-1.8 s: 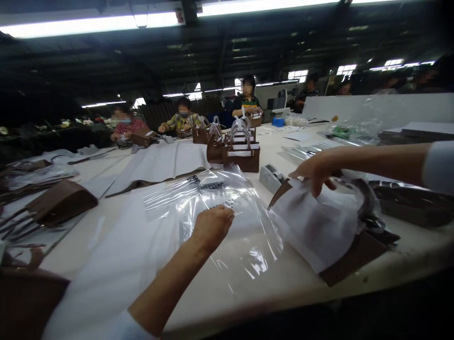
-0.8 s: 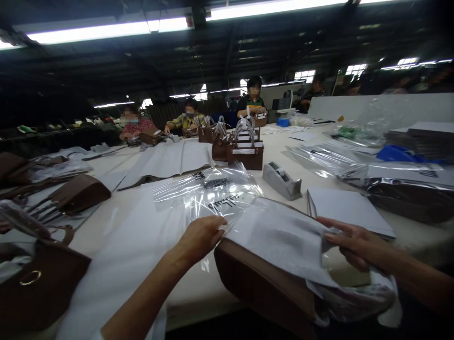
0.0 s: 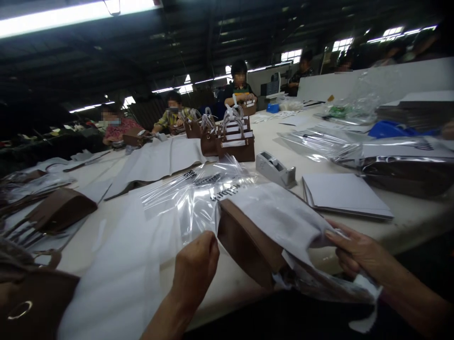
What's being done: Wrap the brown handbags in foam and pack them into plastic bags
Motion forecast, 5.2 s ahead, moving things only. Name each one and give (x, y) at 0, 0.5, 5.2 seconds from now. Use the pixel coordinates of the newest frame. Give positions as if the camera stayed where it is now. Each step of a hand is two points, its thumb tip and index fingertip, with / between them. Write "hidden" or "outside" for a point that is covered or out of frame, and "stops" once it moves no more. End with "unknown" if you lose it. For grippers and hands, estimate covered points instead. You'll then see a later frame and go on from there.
foam-wrapped brown handbag: (273, 236) (262, 223) (225, 200)
white cardboard sheet: (344, 194) (344, 194) (264, 223)
left hand: (214, 241)/(214, 247) (281, 235)/(261, 194) (257, 232)/(249, 198)
right hand: (323, 231)/(319, 221) (295, 228)/(299, 216) (286, 269)/(269, 251)

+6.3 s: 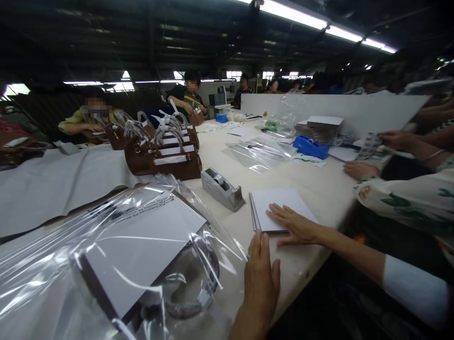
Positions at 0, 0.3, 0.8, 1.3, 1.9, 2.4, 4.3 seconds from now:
foam-wrapped brown handbag: (149, 264) (149, 264) (149, 264) (149, 238) (140, 236) (142, 236) (146, 241)
clear printed plastic bag: (149, 260) (149, 260) (149, 260) (146, 251) (129, 252) (128, 256) (134, 258)
white cardboard sheet: (142, 247) (142, 247) (142, 247) (142, 233) (132, 231) (134, 232) (133, 236)
white cardboard sheet: (282, 208) (280, 206) (287, 251) outside (295, 318) (225, 310) hidden
left hand: (274, 264)/(268, 238) (266, 229)/(267, 220) (277, 288)/(276, 274) (183, 296)/(180, 293) (176, 281)/(168, 291) (178, 277)/(170, 280) (176, 293)/(180, 273)
right hand: (278, 241)/(267, 211) (283, 230)/(271, 214) unknown

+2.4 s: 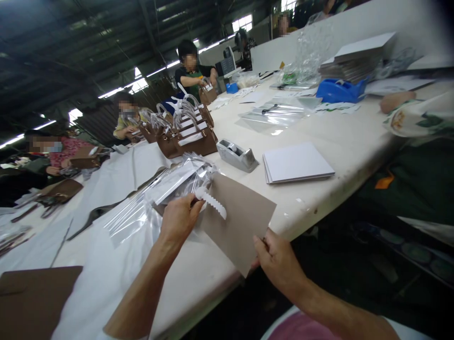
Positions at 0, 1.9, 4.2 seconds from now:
left hand: (203, 201)/(200, 206) (202, 205)/(203, 197) (144, 222)/(150, 226)
right hand: (256, 238)/(255, 244) (218, 233)/(214, 213) unknown

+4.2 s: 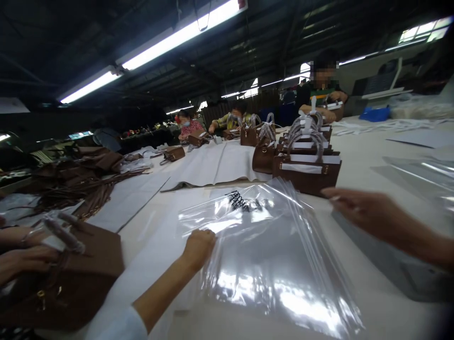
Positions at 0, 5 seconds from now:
brown handbag with wrapped handles: (306, 176) outside
left hand: (214, 238)/(216, 244) outside

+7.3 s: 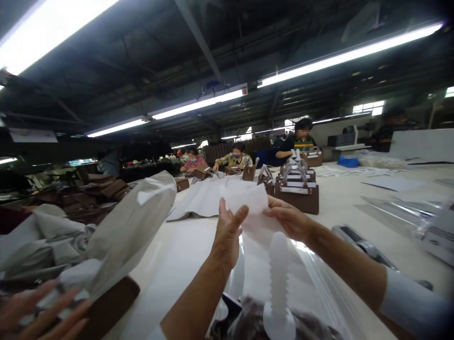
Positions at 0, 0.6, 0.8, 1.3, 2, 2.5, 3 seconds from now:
brown handbag with wrapped handles: (273, 323) (273, 323) outside outside outside outside outside
white foam sheet: (259, 227) (274, 255) (279, 277) (278, 302) outside (289, 275) (282, 255)
left hand: (245, 206)/(227, 197) (245, 314)/(244, 311) outside outside/(283, 339) outside outside outside
right hand: (266, 214)/(255, 203) (287, 249)/(269, 210) (302, 280)/(281, 277) outside/(315, 312) (311, 288)/(303, 272) (296, 266)/(296, 262) (313, 266)/(308, 257)

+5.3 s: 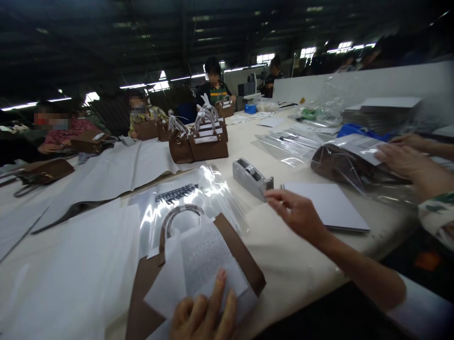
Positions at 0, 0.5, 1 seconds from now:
brown handbag with wrapped handles: (195, 279) (191, 282) (187, 286)
white foam sheet: (199, 264) (196, 270) (194, 276)
right hand: (269, 206)/(264, 197) (265, 171)/(269, 173) (268, 189)/(273, 195)

